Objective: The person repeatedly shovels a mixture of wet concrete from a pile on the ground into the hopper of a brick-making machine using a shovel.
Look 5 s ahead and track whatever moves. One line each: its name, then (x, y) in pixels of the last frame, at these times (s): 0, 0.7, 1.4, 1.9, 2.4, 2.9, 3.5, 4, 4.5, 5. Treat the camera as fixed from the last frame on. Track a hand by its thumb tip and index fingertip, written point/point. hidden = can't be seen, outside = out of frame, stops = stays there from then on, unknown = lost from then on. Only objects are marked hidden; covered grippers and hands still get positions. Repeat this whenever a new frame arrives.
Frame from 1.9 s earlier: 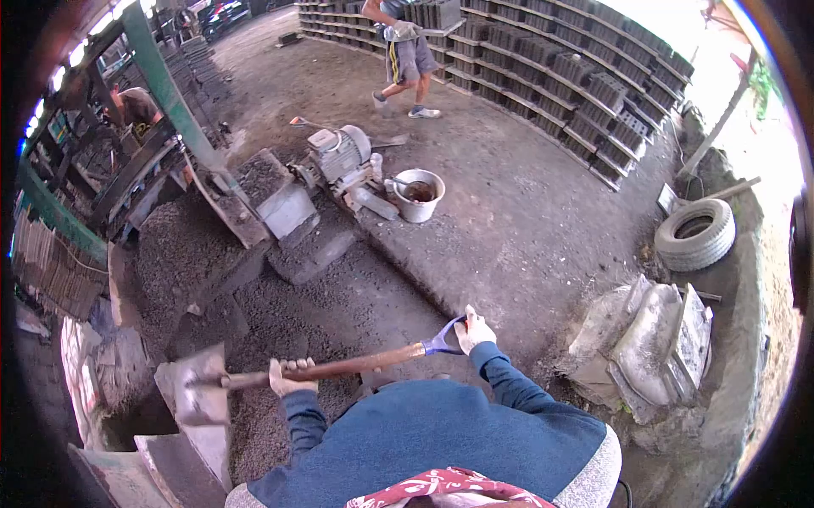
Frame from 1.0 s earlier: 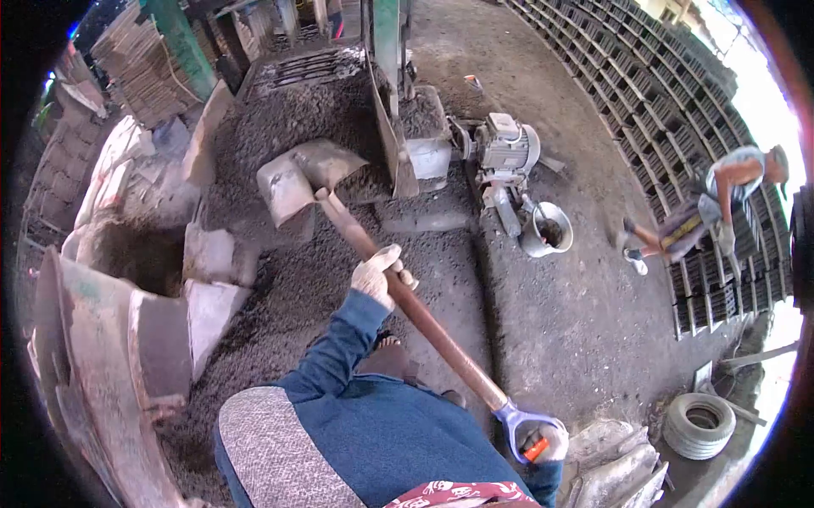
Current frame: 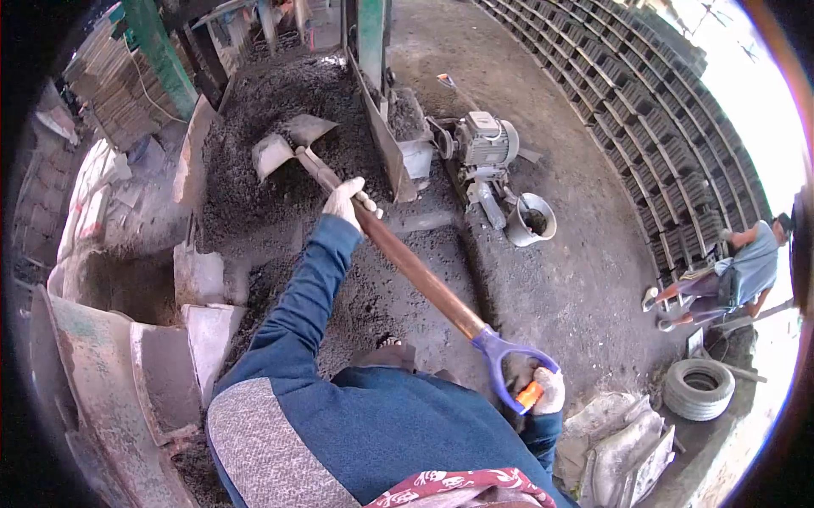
shovel with wooden shaft and purple grip: (379, 234) (443, 358) (395, 268) (452, 300) (466, 338) (475, 326) (425, 287) (456, 280) (366, 189) (391, 317)
left hand: (358, 178)/(356, 190) (411, 315)/(442, 326) (344, 189)/(379, 206) (415, 243)/(440, 264) (458, 299)/(468, 313) (457, 281)/(466, 299) (358, 174)/(375, 197) (369, 254)/(449, 249) (294, 145)/(312, 152) (367, 305)/(373, 304)
right hand: (540, 371)/(533, 363) (556, 478)/(540, 483) (488, 392)/(480, 393) (594, 411)/(589, 408) (597, 464)/(598, 459) (629, 448)/(623, 440) (532, 410)/(537, 398) unknown

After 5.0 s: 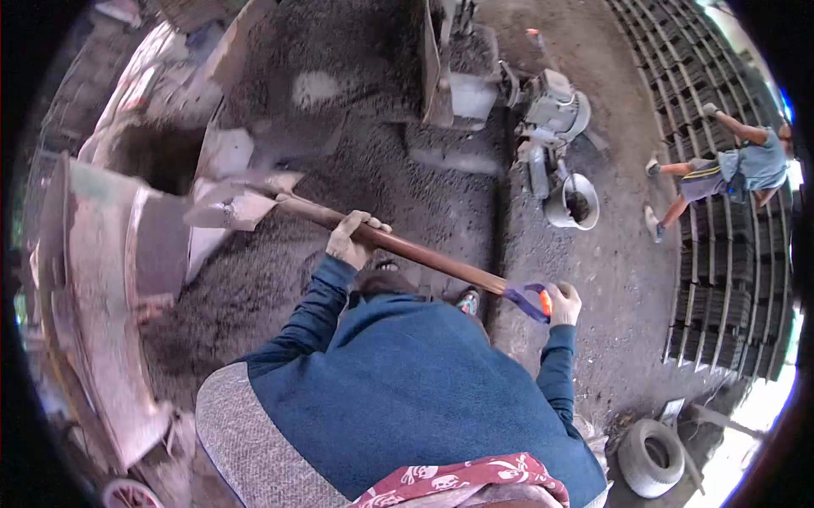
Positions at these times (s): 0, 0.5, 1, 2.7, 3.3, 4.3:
shovel with wooden shaft and purple grip: (379, 239) (360, 335) (447, 258) (419, 274) (360, 263) (413, 227)
left hand: (354, 216)/(362, 218) (294, 326)/(303, 328) (455, 243)/(464, 248) (415, 255)/(422, 264) (343, 246)/(350, 251) (423, 204)/(420, 223)
right hand: (551, 288)/(557, 284) (514, 302)/(512, 289) (615, 274)/(616, 271) (545, 311)/(545, 310) (458, 254)/(460, 251) (538, 348)/(540, 348)

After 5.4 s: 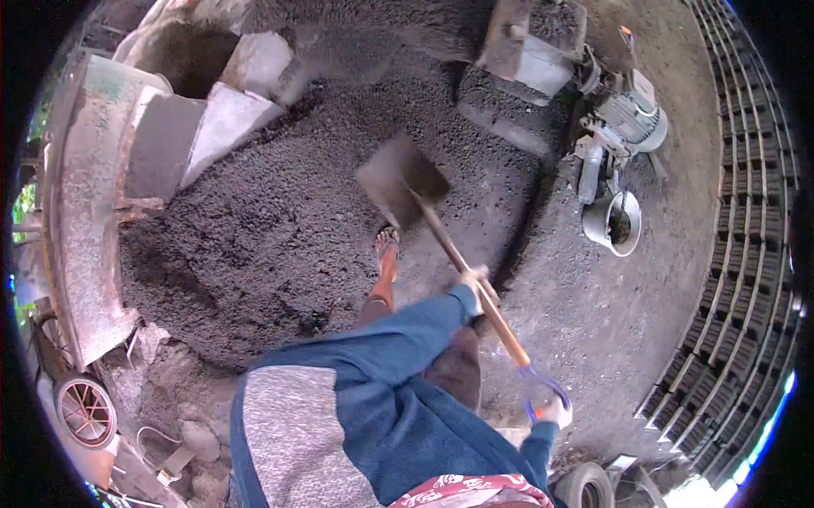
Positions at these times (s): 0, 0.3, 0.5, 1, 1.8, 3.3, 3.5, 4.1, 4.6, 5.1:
shovel with wooden shaft and purple grip: (464, 269) (452, 247) (378, 214) (355, 276) (537, 85) (497, 258) (527, 236) (527, 170) (514, 156) (516, 137)
left hand: (486, 267)/(487, 279) (466, 240)/(467, 250) (381, 198)/(382, 207) (354, 258)/(355, 267) outside/(535, 14) (464, 201)/(467, 215) (522, 226)/(520, 234) (519, 177)/(514, 180) (509, 158)/(506, 163) (509, 140)/(505, 146)
right hand: (554, 397)/(558, 392) (541, 333)/(546, 329) (471, 282)/(475, 280) (468, 353)/(467, 356) (536, 423)/(552, 434) (590, 352)/(597, 348) (566, 350)/(567, 350) (548, 255)/(547, 254) (536, 238)/(535, 239) (553, 222)/(552, 223)

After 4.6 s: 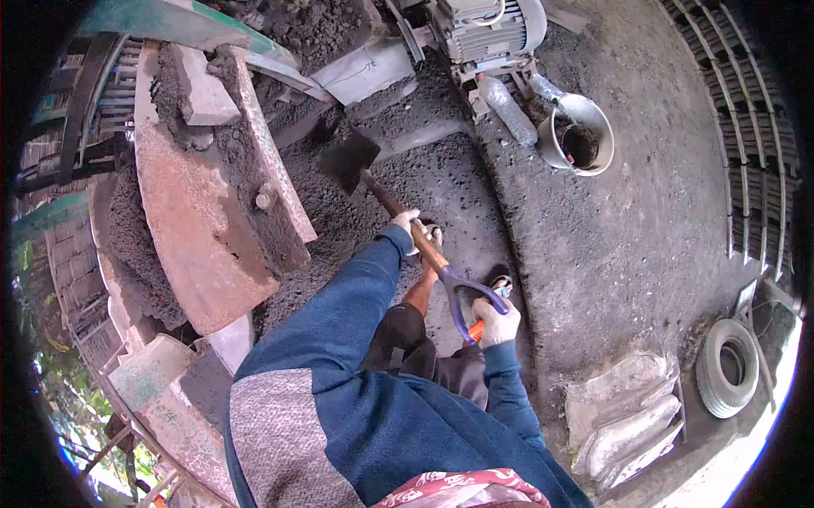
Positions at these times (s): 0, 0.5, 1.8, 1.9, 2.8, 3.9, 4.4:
shovel with wooden shaft and purple grip: (410, 226) (391, 218) (389, 231) (400, 233) (460, 375) (483, 490) (543, 455)
left hand: (415, 209)/(415, 221) (398, 199)/(400, 210) (384, 213)/(388, 225) (401, 218)/(403, 229) (457, 360)/(465, 364) (391, 376)/(386, 370) (408, 382)/(406, 375)
right hand: (477, 305)/(480, 301) (474, 296)/(476, 294) (423, 261)/(425, 255) (447, 270)/(448, 262) (614, 376)/(612, 375) (487, 498)/(496, 490) (541, 470)/(551, 460)

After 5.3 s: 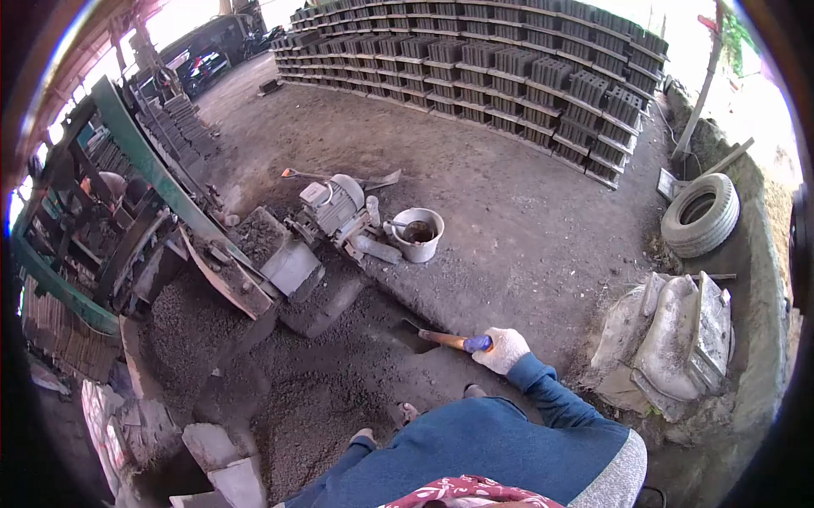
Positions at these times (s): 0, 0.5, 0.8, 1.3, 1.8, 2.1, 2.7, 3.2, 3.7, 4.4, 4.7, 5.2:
shovel with wooden shaft and purple grip: (440, 338) (406, 339) (395, 338) (383, 334) (349, 386) (396, 419) (399, 461) (331, 413) (263, 383) (221, 364) (297, 391) (324, 411)
left hand: (375, 443)/(372, 438) (354, 408)/(357, 412) (342, 412)/(345, 417) (352, 456)/(350, 453) (351, 397)/(366, 402) (348, 407)/(363, 409) (356, 454)/(364, 462) (298, 407)/(306, 408) (240, 364)/(241, 366) (190, 322)/(194, 332) (276, 373)/(279, 381) (300, 383)/(305, 388)
right hand: (477, 355)/(486, 346) (432, 339)/(448, 334) (425, 334)/(440, 328) (403, 318)/(415, 312) (376, 413)/(387, 397) (481, 414)/(479, 409) (528, 407)/(526, 400) (523, 408)/(518, 409) (468, 415)/(471, 423) (332, 406)/(331, 401) (496, 419)/(494, 414) (517, 449)/(517, 453)

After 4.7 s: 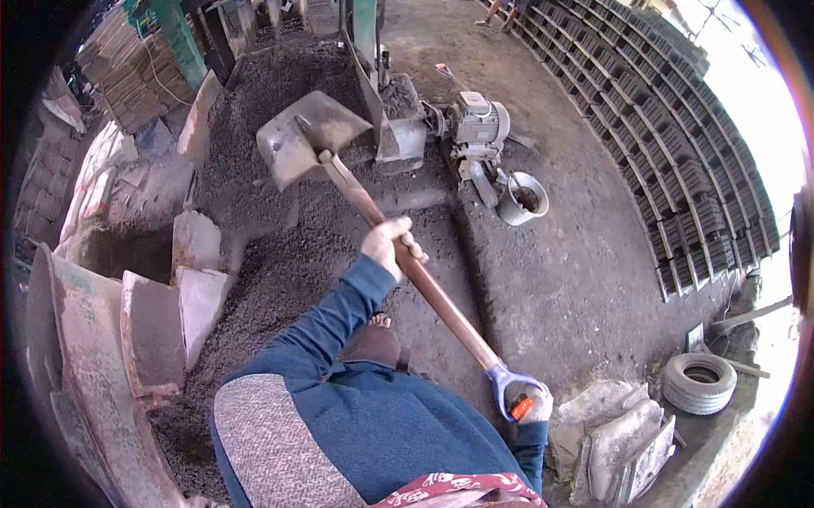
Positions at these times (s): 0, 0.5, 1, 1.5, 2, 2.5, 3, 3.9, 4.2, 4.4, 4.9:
shovel with wooden shaft and purple grip: (398, 249) (417, 285) (418, 299) (415, 282) (350, 178) (462, 224) (324, 124) (335, 176) (359, 288) (386, 335) (387, 310)
left hand: (403, 219)/(401, 228) (413, 244)/(412, 251) (402, 245)/(406, 256) (380, 239)/(414, 254) (321, 117)/(342, 135) (372, 162)/(426, 181) (274, 146)/(358, 126) (315, 140)/(331, 147) (331, 270)/(333, 273) (327, 344)/(334, 346) (351, 308)/(365, 306)
right hand: (529, 389)/(528, 384) (534, 424)/(529, 428) (524, 428)/(520, 427) (518, 411)/(512, 409) (422, 273)/(418, 279) (698, 324)/(706, 321) unknown

